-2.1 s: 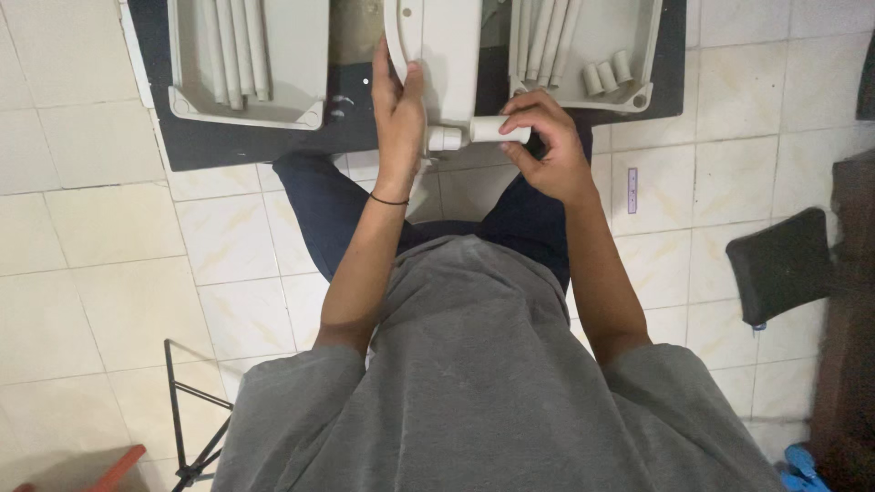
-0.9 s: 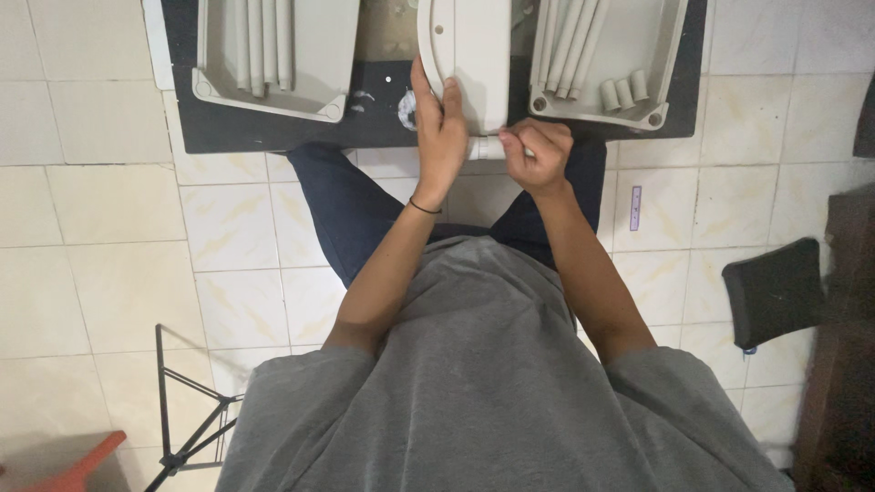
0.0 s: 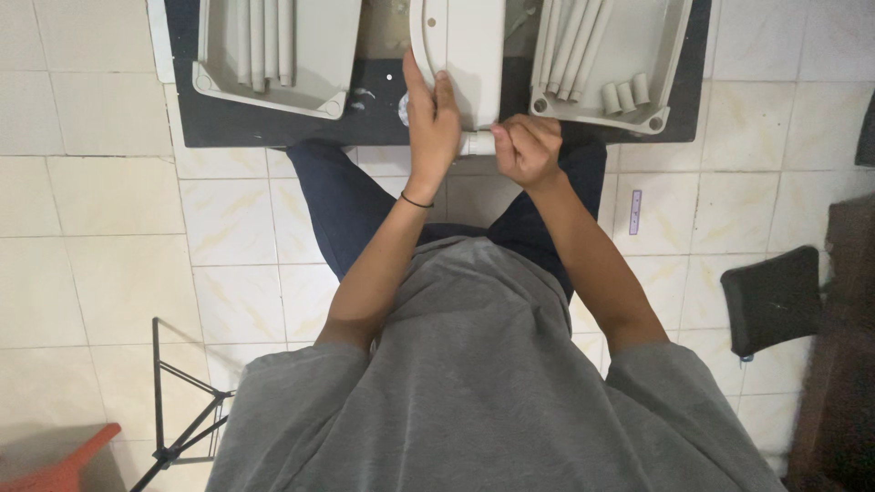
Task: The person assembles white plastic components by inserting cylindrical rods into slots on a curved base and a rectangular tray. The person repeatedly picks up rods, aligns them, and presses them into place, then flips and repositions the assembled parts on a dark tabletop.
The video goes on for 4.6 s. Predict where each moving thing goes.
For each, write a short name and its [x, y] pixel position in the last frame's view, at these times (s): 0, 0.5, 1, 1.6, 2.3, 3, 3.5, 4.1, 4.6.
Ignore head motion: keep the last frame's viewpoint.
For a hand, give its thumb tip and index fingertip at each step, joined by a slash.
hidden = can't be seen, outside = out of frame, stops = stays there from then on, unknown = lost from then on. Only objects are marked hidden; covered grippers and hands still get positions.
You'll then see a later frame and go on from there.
left hand: [440, 74]/[411, 40] [438, 71]/[405, 37] [452, 74]/[421, 39] [439, 74]/[405, 40] [440, 72]/[410, 42] [445, 77]/[419, 47] [437, 70]/[405, 40] [439, 72]/[408, 36] [447, 65]/[431, 29]
right hand: [493, 120]/[505, 139] [495, 93]/[500, 119] [528, 155]/[530, 139] [513, 155]/[518, 135] [513, 145]/[516, 127] [519, 148]/[520, 135] [508, 131]/[513, 118] [512, 145]/[516, 129] [520, 148]/[521, 133]

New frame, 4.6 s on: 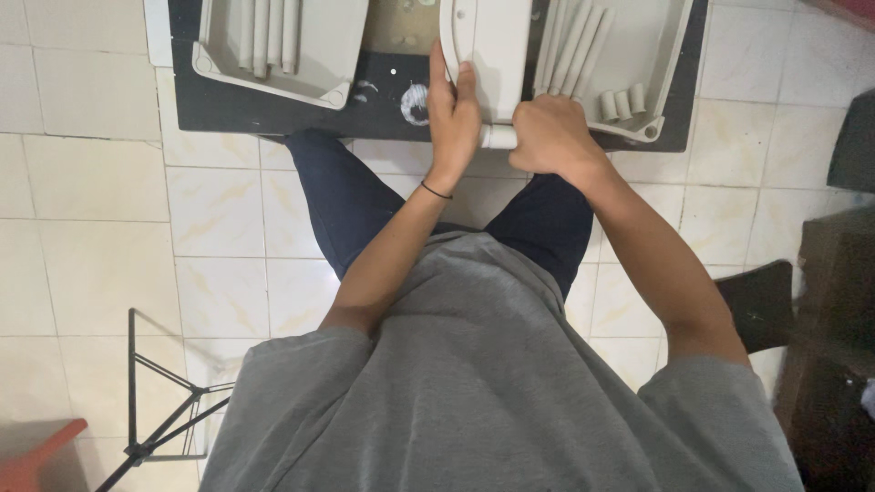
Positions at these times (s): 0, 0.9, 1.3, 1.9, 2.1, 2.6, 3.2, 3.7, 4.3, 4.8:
left hand: [464, 64]/[449, 28] [469, 75]/[440, 45] [477, 73]/[456, 36] [474, 80]/[476, 58] [470, 84]/[472, 61] [474, 87]/[480, 79] [464, 87]/[468, 69] [467, 84]/[472, 73] [475, 86]/[479, 82] [477, 79]/[478, 77]
right hand: [528, 151]/[529, 137] [540, 93]/[535, 119] [539, 101]/[537, 124] [538, 134]/[527, 135] [561, 99]/[555, 81] [553, 94]/[549, 100] [537, 150]/[544, 138] [533, 165]/[539, 153] [536, 169]/[543, 152] [530, 161]/[540, 138]

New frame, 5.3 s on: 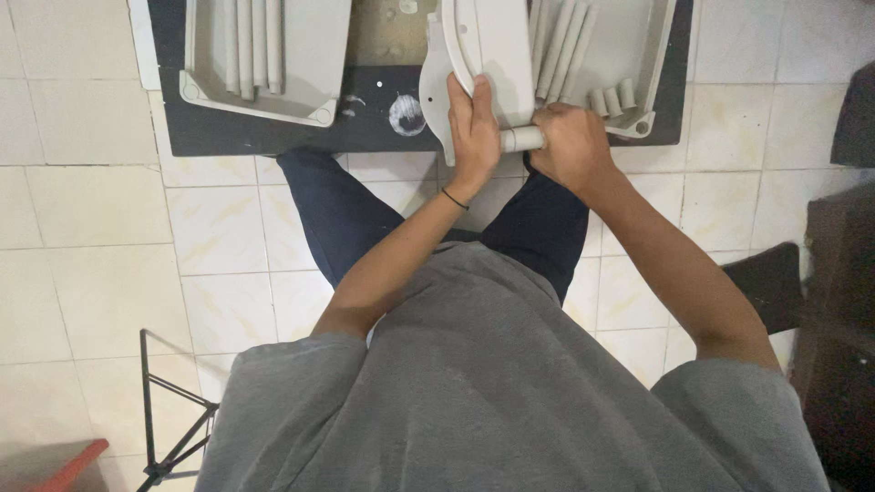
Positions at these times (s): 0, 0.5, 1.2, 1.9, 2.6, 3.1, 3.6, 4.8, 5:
short white plastic tube: [536, 137] [531, 133] [520, 147] [480, 182] [519, 172] [553, 175] [569, 163] [519, 243] [520, 242]
short white plastic tube: [612, 100] [612, 100] [612, 100] [612, 100] [612, 100] [593, 108] [596, 105] [566, 45] [573, 47]
left hand: [478, 79]/[483, 80] [472, 74]/[473, 71] [467, 87]/[469, 75] outside outside outside outside [506, 84]/[498, 61] [515, 87]/[505, 62]
right hand: [537, 141]/[539, 132] [547, 147]/[552, 132] [537, 160]/[539, 142] [503, 196]/[506, 184] [589, 122]/[588, 126] [569, 129]/[577, 121] [564, 119]/[575, 116] [572, 68]/[569, 42] [579, 72]/[575, 50]

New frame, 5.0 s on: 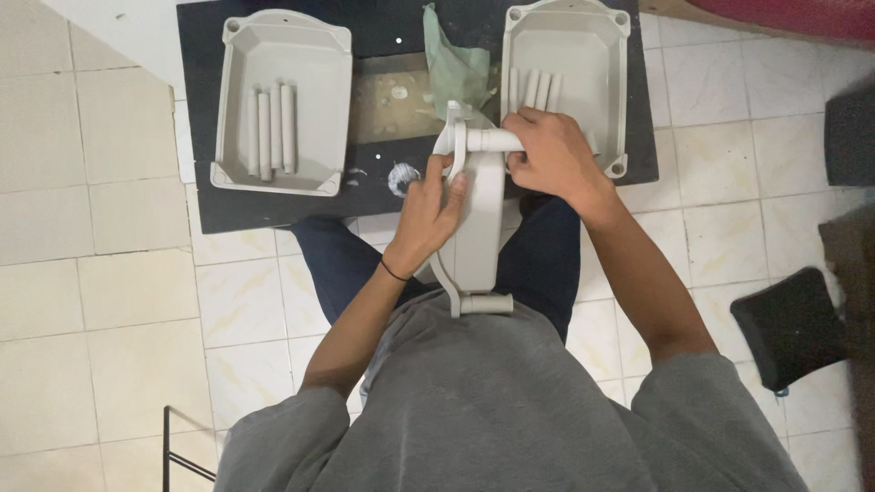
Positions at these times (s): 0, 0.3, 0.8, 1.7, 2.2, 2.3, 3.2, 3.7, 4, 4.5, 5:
short white plastic tube: [503, 139] [497, 159] [500, 170] [514, 163] [512, 165] [511, 167] [511, 170] [504, 168] [503, 167] [506, 162] [496, 209]
left hand: [463, 175]/[454, 156] [441, 129]/[468, 111] [456, 138]/[476, 162] [473, 123]/[488, 150] [469, 127]/[487, 141] [469, 128]/[485, 144] [473, 134]/[488, 151] [463, 131]/[484, 143] [464, 131]/[484, 142] [463, 127]/[483, 139] [406, 87]/[418, 84]
right hand: [518, 155]/[512, 139] [507, 173]/[499, 156] [521, 185]/[510, 170] [528, 175]/[528, 165] [533, 177]/[536, 167] [533, 183]/[537, 170] [528, 182]/[529, 171] [518, 179]/[523, 168] [525, 179]/[526, 166] [522, 176]/[525, 163] [503, 193]/[519, 198]

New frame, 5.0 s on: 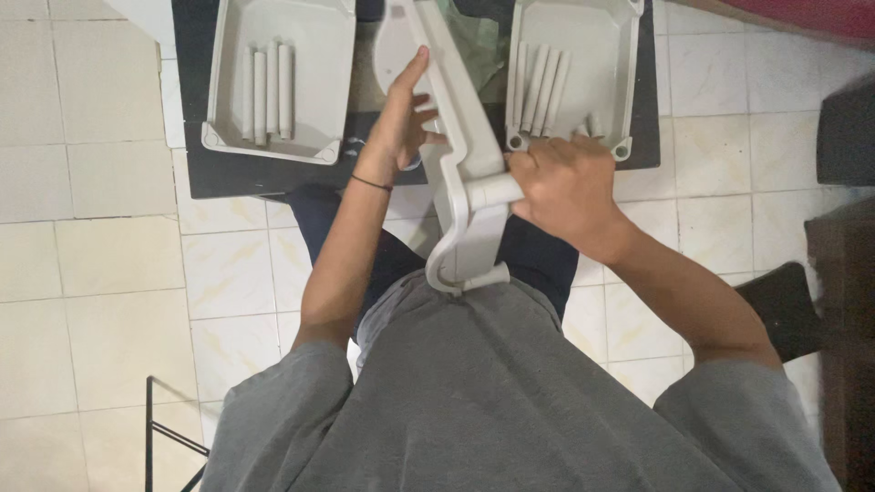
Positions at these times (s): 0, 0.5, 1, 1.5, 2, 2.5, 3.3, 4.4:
short white plastic tube: [506, 189] [467, 221] [470, 199] [473, 217] [480, 215] [493, 203] [530, 201] hidden
left hand: [417, 60]/[428, 59] [444, 75]/[437, 57] [454, 113]/[447, 104] [472, 155]/[469, 138] [449, 75]/[430, 37] [449, 79]/[434, 53] [491, 109]/[483, 92] [494, 122]/[484, 102]
right hand: [513, 172]/[530, 178] [493, 219]/[489, 209] [479, 210]/[476, 180] [466, 138]/[506, 74] [441, 150]/[485, 76] [453, 158]/[488, 80] [547, 180]/[561, 161] [563, 148]/[565, 118]

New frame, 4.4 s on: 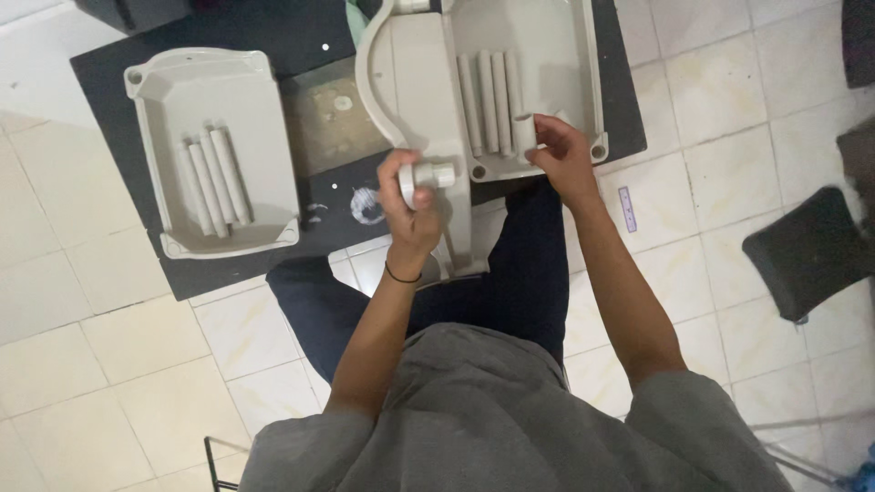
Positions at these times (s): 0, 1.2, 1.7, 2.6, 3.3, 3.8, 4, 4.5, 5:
short white plastic tube: [525, 134] [476, 218] [469, 211] [472, 219] [484, 197] [482, 195] [476, 193] [468, 188] [464, 195]
left hand: [420, 191]/[410, 154] [416, 195]/[415, 171] [409, 196]/[421, 177] [413, 198]/[425, 181] [423, 198]/[434, 186] [422, 198]/[433, 186] [426, 184]/[412, 160] [409, 160]/[428, 152] [407, 168]/[426, 171]
right hand: [528, 154]/[524, 119] [468, 191]/[455, 179] [473, 181]/[462, 187] [479, 235]/[480, 211] [494, 214]/[500, 196] [502, 211]/[505, 197] [490, 208]/[494, 190] [478, 201]/[479, 187] [467, 208]/[471, 191]

